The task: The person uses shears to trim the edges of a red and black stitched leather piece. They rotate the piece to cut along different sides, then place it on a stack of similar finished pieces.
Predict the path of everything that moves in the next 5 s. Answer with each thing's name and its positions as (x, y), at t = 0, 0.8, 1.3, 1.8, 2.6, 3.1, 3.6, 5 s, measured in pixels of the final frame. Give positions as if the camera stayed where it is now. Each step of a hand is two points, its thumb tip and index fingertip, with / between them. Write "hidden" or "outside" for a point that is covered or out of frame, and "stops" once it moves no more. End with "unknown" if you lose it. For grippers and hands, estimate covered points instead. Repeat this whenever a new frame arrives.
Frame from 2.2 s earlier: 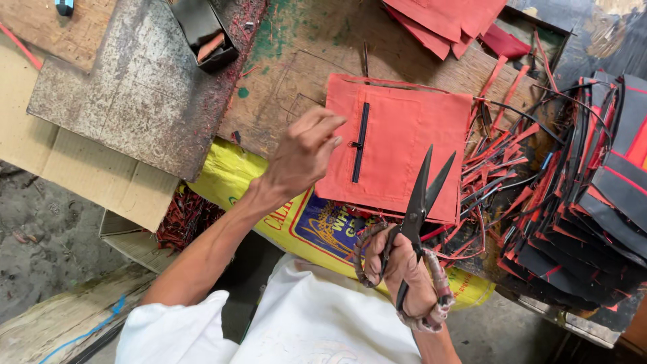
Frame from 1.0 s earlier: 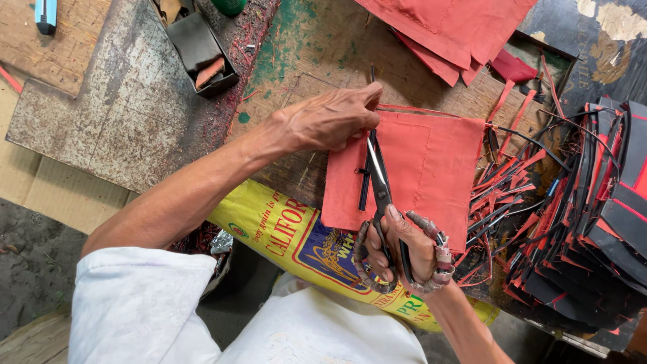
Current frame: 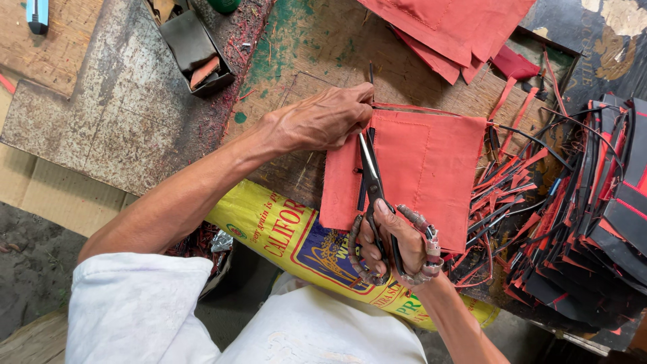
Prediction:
black shears with cloth-wrapped handles: (374, 194) (385, 191) (378, 181) (442, 205) (502, 273) (392, 248) (423, 264) (399, 262)
red and black stitched leather piece: (404, 175) (404, 175) (404, 175) (404, 175) (396, 130) (336, 151) (347, 141) (344, 146)
left hand: (355, 129)/(358, 123) (363, 114)/(365, 110) (355, 116)/(365, 104) (292, 200)/(263, 190) (268, 168)/(283, 149) (315, 220)/(300, 185) (351, 192)/(347, 170) (364, 198)/(361, 181)
right hand: (386, 201)/(373, 239) (413, 194)/(382, 234) (399, 181)/(378, 222) (448, 219)/(434, 254) (481, 278)/(452, 280) (382, 261)/(382, 282) (389, 287)/(393, 298) (376, 275)/(378, 298)

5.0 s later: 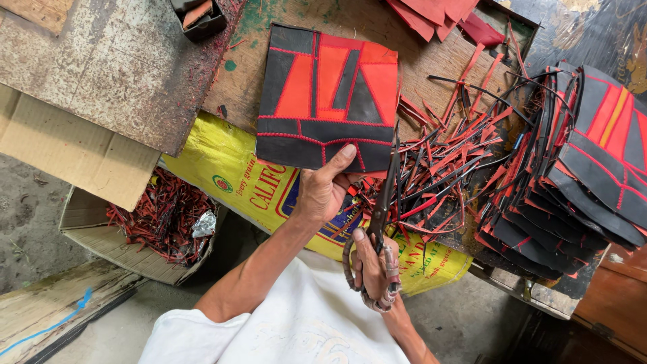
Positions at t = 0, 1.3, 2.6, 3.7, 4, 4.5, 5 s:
black shears with cloth-wrapped handles: (379, 220) (400, 201) (403, 182) (451, 156) (408, 206) (399, 199) (400, 200)
red and black stitched leather piece: (329, 99) (315, 99) (339, 158) (358, 111) (342, 81) (349, 88) (348, 88)
left hand: (347, 152)/(344, 137) (278, 104)/(284, 55) (293, 147)/(300, 98) (357, 147)/(366, 129) (364, 137)/(383, 122) (366, 143)/(383, 124) (368, 144)/(378, 122)
right hand: (358, 232)/(360, 255) (384, 222)/(380, 234) (384, 191)/(373, 198) (411, 177)/(409, 189) (389, 225)/(381, 227) (378, 213)/(378, 218) (379, 213)/(379, 227)

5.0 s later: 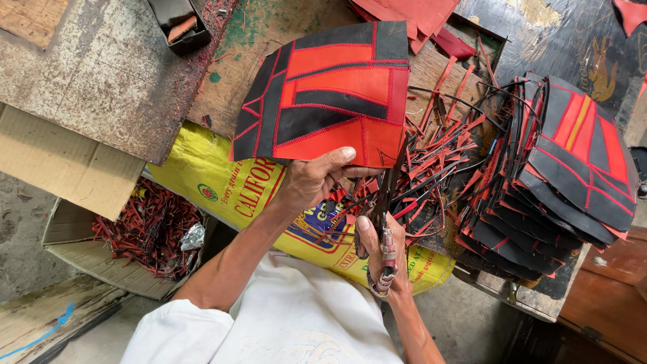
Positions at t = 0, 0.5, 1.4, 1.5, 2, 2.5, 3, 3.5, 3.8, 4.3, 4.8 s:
black shears with cloth-wrapped handles: (382, 205) (383, 205) (384, 226) (383, 230) (386, 232) (376, 216) (399, 215) (407, 232) (378, 226) (384, 223) (423, 198)
red and black stitched leather piece: (327, 97) (328, 97) (317, 103) (318, 102) (319, 103) (327, 108) (326, 117) (314, 98) (329, 120) (331, 131) (358, 127)
left hand: (348, 150)/(357, 129) (346, 152)/(363, 140) (333, 155)/(351, 146) (331, 153)/(349, 148) (335, 152)/(351, 143) (349, 156)/(363, 140) (341, 159)/(350, 147) (323, 161)/(328, 162) (328, 172)/(334, 163) (332, 181)/(333, 165) (315, 177)/(322, 146)
right hand: (362, 218)/(363, 232) (368, 222)/(368, 239) (370, 255)/(364, 252) (373, 263)/(366, 264) (375, 265)/(371, 270) (355, 235)/(358, 245) (375, 230)/(372, 251) (393, 258)/(377, 261) (359, 226)/(354, 234) (366, 216)/(361, 222) (420, 193)/(396, 214)

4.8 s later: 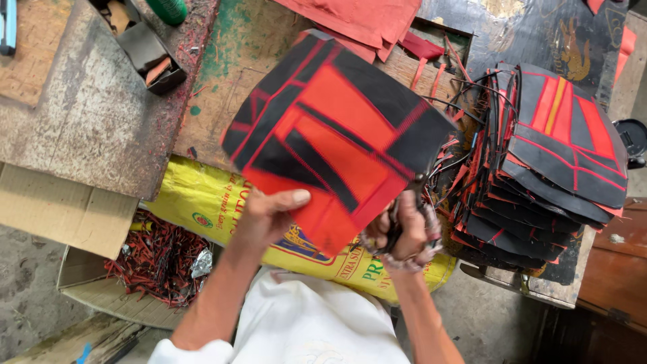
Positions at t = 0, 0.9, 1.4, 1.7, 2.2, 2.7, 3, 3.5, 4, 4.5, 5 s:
black shears with cloth-wrapped handles: (410, 200) (407, 200) (367, 229) (367, 224) (382, 230) (361, 195) (378, 191) (388, 191) (405, 203) (441, 163) (395, 162)
red and black stitched leather piece: (337, 140) (292, 124) (300, 123) (300, 124) (286, 135) (296, 126) (313, 143) (322, 147) (349, 139) (336, 137) (305, 147)
left hand: (301, 193)/(305, 162) (324, 170)/(321, 148) (339, 166)/(333, 142) (338, 165)/(335, 144) (302, 174)/(304, 154) (298, 193)/(313, 196) (314, 205)/(331, 203) (318, 209)/(332, 204) (327, 207)/(341, 201) (298, 195)/(306, 160) (300, 203)/(309, 169)
right hand: (406, 196)/(387, 219) (380, 210)/(380, 219) (348, 256)/(349, 262) (347, 247)/(351, 261) (362, 249)/(367, 269) (345, 220)/(343, 227) (362, 196)/(353, 190) (370, 191)/(361, 193) (386, 192)/(375, 189) (444, 174)/(419, 185) (356, 185)/(362, 195)

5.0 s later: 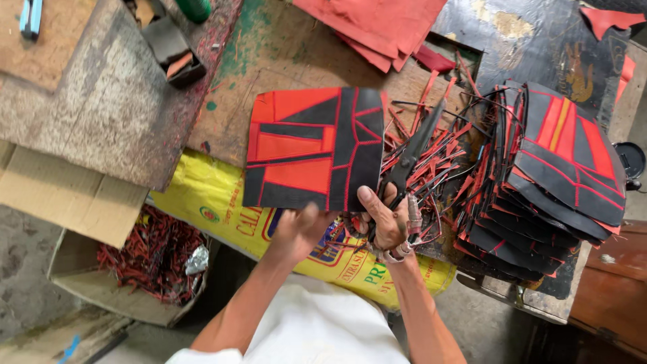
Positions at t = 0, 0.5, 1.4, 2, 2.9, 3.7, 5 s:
black shears with cloth-wrapped handles: (402, 170) (417, 171) (373, 222) (373, 221) (374, 222) (377, 222) (378, 234)
red and black stitched leather piece: (316, 150) (310, 127) (314, 131) (310, 132) (311, 132) (313, 133) (303, 141)
left hand: (309, 203)/(319, 171) (329, 163)/(332, 153) (346, 170)/(343, 156) (346, 169)/(344, 161) (349, 170)/(351, 166) (348, 173)/(342, 165) (344, 206)/(353, 190)
right hand: (363, 190)/(368, 200) (381, 186)/(382, 196) (355, 239)/(357, 241) (354, 235)/(359, 238) (351, 228)/(359, 237) (363, 241)/(360, 243) (361, 243)/(360, 252)

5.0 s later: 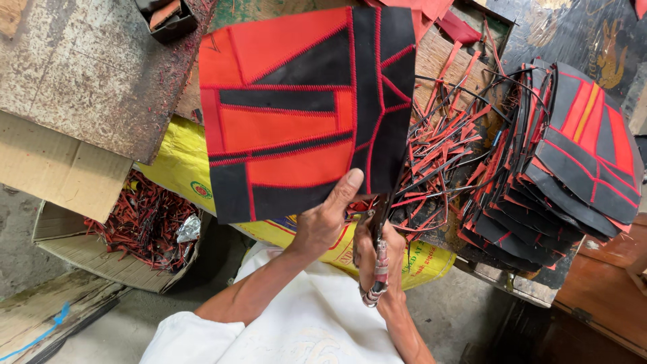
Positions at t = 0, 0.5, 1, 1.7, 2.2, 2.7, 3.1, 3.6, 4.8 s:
black shears with cloth-wrapped handles: (380, 217) (385, 216) (384, 218) (380, 219) (390, 220) (390, 220) (389, 221) (388, 224) (394, 221)
red and black stitched leather piece: (306, 113) (316, 125) (316, 127) (314, 138) (320, 150) (321, 150) (322, 150) (325, 151) (325, 157)
left hand: (348, 188)/(359, 171) (359, 189)/(363, 180) (356, 191)/(359, 179) (343, 191)/(341, 181) (350, 202)/(359, 196) (350, 200)/(350, 192) (345, 202)/(347, 198) (342, 205)/(342, 202) (343, 211)/(351, 203)
right hand: (362, 226)/(360, 236) (369, 229)/(366, 232) (366, 228)/(364, 240) (364, 232)/(364, 240) (371, 224)/(369, 223) (373, 229)/(371, 234) (372, 229)/(372, 243) (372, 231)/(373, 246) (379, 233)/(377, 244)

